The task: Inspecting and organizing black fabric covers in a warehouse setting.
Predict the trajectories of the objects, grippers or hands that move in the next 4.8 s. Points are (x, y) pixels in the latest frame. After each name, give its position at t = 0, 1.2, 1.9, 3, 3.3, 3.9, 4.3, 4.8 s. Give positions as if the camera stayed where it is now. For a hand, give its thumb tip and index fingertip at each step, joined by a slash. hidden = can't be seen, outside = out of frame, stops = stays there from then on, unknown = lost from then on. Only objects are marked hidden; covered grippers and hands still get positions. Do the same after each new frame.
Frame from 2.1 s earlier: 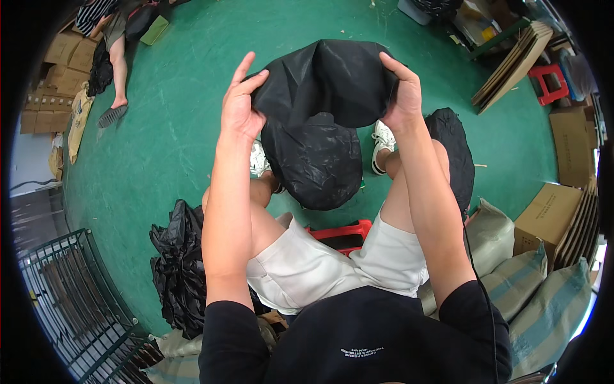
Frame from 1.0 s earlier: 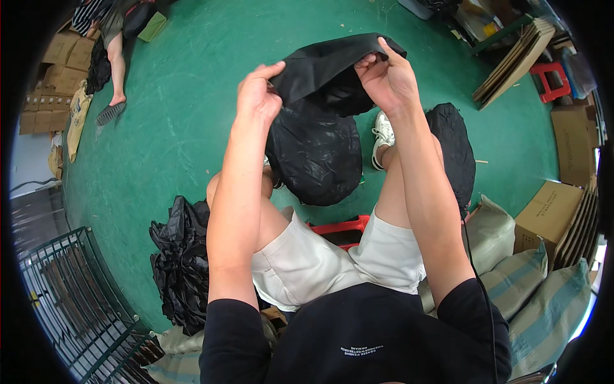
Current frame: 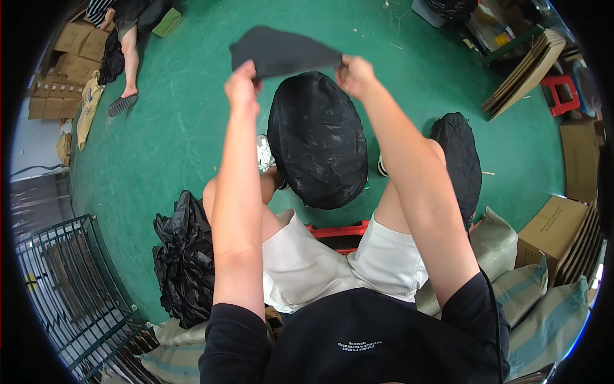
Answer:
black fabric cover: (284, 53) (320, 129) (319, 136) (323, 133) (322, 134) (327, 134) (334, 138) (338, 138)
left hand: (252, 66)/(253, 62) (302, 173)/(299, 171) (303, 177)/(298, 174) (298, 187)/(294, 183) (296, 187)/(292, 182) (302, 186)/(297, 180) (318, 109)/(299, 92) (347, 102)/(329, 83)
right hand: (342, 54)/(339, 58) (360, 147)/(365, 151) (359, 158)/(371, 156) (327, 191)/(325, 184) (325, 189)/(320, 184) (327, 191)/(324, 188) (328, 195)/(325, 193) (323, 199)/(322, 199)

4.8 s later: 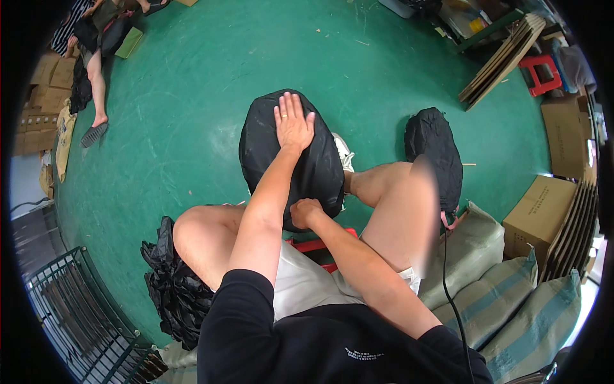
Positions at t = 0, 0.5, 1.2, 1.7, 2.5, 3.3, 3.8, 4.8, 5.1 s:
black fabric cover: (302, 161) (297, 158) (289, 160) (287, 159) (295, 197) stops
black fabric cover: hidden hidden hidden hidden hidden hidden hidden (134, 260) (237, 139)
left hand: (313, 113)/(293, 95) (284, 129)/(259, 116) (293, 185)/(257, 185) (308, 210)/(274, 199) (286, 222)/(274, 209) (231, 273)/(223, 275) (215, 293)/(217, 295) (120, 264)/(117, 263) (269, 130)/(274, 126)
right hand: (299, 216)/(299, 215) (300, 217)/(298, 215) (307, 225)/(303, 217) (286, 201)/(289, 179) (295, 209)/(298, 167) (321, 189)/(320, 160) (301, 203)/(300, 176) (250, 192)/(241, 165) (293, 113)/(275, 101)

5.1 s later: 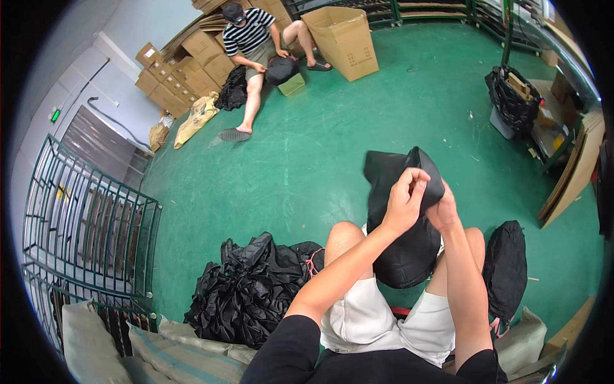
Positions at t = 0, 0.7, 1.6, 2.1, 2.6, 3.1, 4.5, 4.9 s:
black fabric cover: (398, 182) (437, 188) (428, 181) (422, 189) (416, 169) (406, 168) (408, 188) (409, 194)
left hand: (424, 180)/(425, 179) (419, 161)/(426, 150) (406, 161)/(420, 162) (403, 165)/(401, 157) (383, 156)/(380, 162) (381, 151)/(380, 155) (391, 182)/(407, 166) (382, 174)/(397, 139)
right hand: (431, 181)/(423, 171) (448, 161)/(440, 157) (443, 167)/(443, 158) (442, 168)/(441, 157) (449, 169)/(455, 166) (434, 170)/(441, 177) (433, 159)/(420, 157) (450, 202)/(425, 193)

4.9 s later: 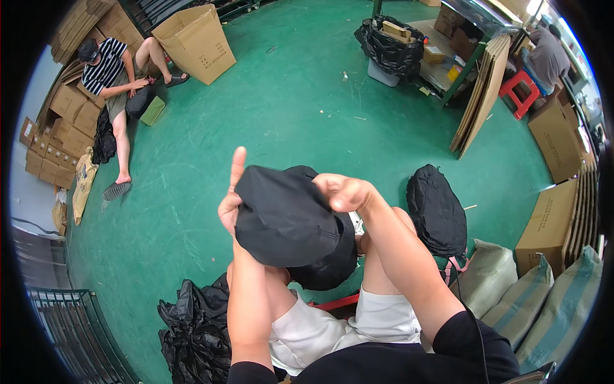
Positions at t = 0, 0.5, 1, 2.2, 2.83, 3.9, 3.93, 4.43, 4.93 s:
black fabric cover: (285, 217) (322, 205) (313, 156) (315, 168) (301, 179) (270, 160) (274, 172) (301, 215) (303, 219)
left hand: (242, 207)/(246, 155) (267, 190)/(281, 183) (237, 176)/(246, 151) (262, 176)/(255, 158) (249, 175)/(232, 170) (237, 179)/(230, 169) (249, 188)/(242, 178) (285, 255)/(280, 247) (300, 260)/(283, 262)
right hand: (340, 205)/(306, 203) (368, 161)/(341, 144) (376, 124)/(351, 118) (373, 122)/(345, 123) (350, 130)/(341, 132) (312, 128)/(306, 131) (316, 139)/(312, 143) (339, 213)/(342, 215) (341, 229)/(347, 232)

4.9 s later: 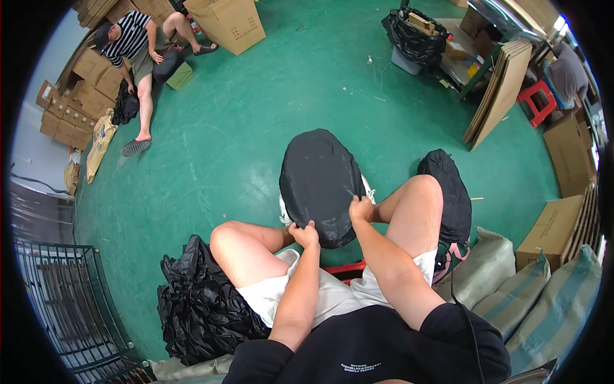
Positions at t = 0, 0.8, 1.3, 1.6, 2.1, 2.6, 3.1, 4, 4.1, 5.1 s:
left hand: (312, 223)/(296, 224) (337, 235)/(334, 227) (331, 240)/(330, 241) (334, 243)/(333, 246) (334, 244)/(333, 247) (334, 242)/(332, 245) (333, 243)/(333, 244) (234, 293)/(226, 297) (237, 299)/(229, 304) (227, 336)/(226, 336)
right hand: (355, 198)/(361, 202) (313, 238)/(316, 233) (323, 229)/(327, 232) (321, 235)/(323, 236) (324, 236)/(326, 236) (324, 236)/(326, 236) (324, 237)/(327, 237) (339, 226)/(343, 214) (340, 227)/(344, 215) (348, 226)/(350, 217)

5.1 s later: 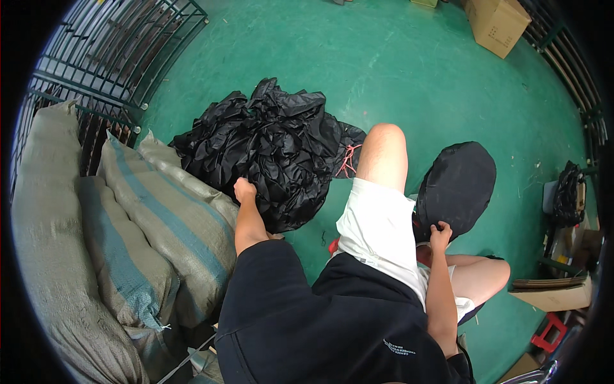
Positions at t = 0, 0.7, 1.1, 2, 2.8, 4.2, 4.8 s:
black fabric cover: hidden (355, 126) (473, 256) (422, 246) (422, 210) (437, 192) (443, 205)
left hand: (248, 183)/(246, 182) (354, 115)/(355, 89) (410, 275)/(417, 271) (423, 200)/(425, 203) (424, 193)/(436, 200) (412, 161)/(416, 159) (418, 166)/(424, 155)
right hand: (433, 226)/(440, 223) (421, 217)/(422, 217) (484, 224)/(473, 204) (423, 223)/(423, 222) (427, 226)/(412, 209) (463, 209)/(462, 209) (470, 215)/(470, 209)

